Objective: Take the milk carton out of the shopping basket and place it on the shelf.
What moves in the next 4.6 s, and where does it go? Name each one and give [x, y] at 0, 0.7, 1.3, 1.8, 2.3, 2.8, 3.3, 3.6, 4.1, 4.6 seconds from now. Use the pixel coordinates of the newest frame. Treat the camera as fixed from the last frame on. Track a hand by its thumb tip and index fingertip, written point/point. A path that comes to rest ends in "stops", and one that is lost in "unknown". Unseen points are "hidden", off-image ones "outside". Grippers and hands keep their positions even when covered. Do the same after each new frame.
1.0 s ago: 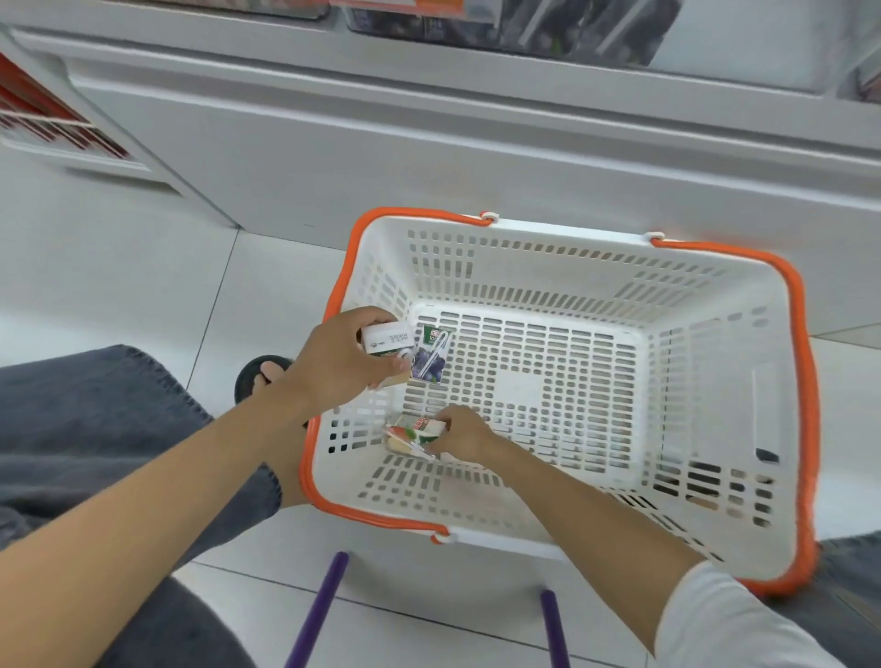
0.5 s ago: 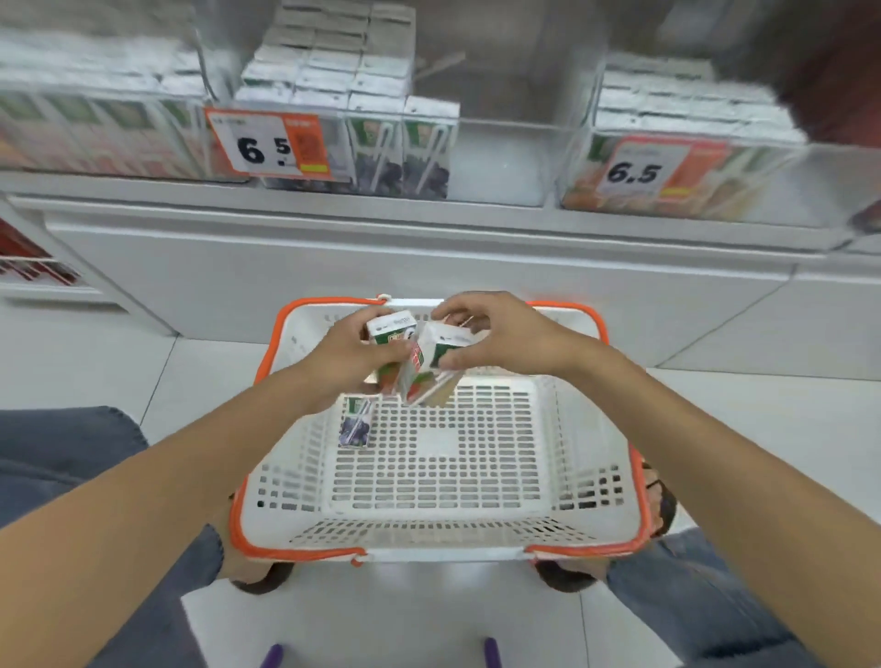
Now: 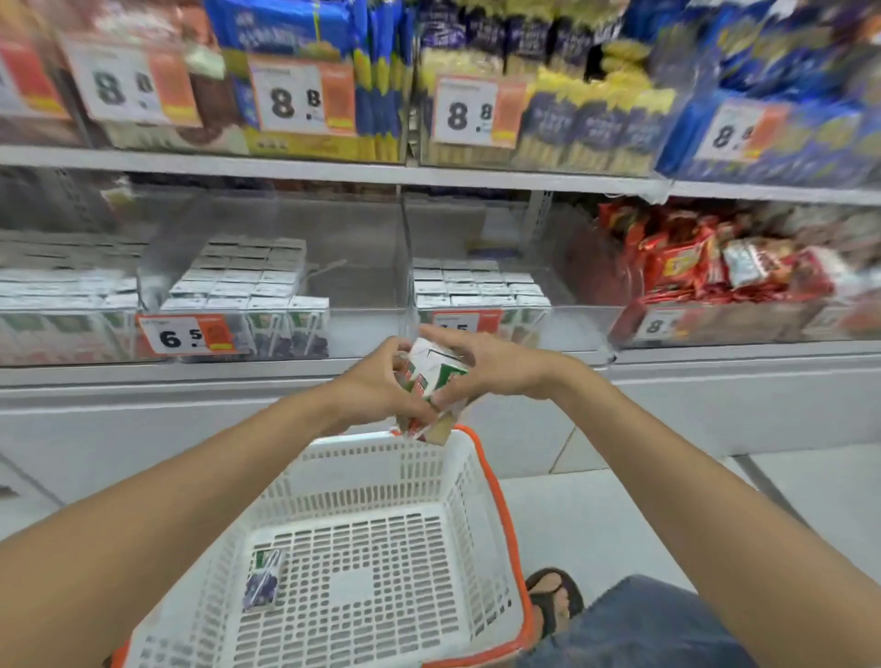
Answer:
white and green milk carton with orange print: [417, 358] [576, 272] [549, 286] [507, 273] hidden hidden hidden hidden hidden hidden
white and green milk carton with orange print: [435, 390] [568, 290] [559, 318] stops
white and purple milk carton: [263, 580] [263, 580] [263, 580] [263, 580] [263, 580] [263, 580] [259, 575] [261, 596] [307, 529] [323, 247]
left hand: [436, 426]/[427, 360] [498, 329]/[481, 273] [502, 318]/[480, 278] [501, 316]/[481, 279] [474, 319]/[466, 299] [263, 516]/[247, 516] [245, 582]/[236, 570] [253, 601]/[249, 568] [296, 549]/[292, 526] [271, 320]/[254, 267]
right hand: [434, 403]/[413, 342] [564, 307]/[566, 269] [550, 292]/[540, 285] [502, 281]/[491, 270] [504, 284]/[503, 272] [351, 503]/[350, 496] [261, 586]/[281, 545] [278, 597]/[286, 575] [309, 533]/[302, 512] [323, 259]/[325, 228]

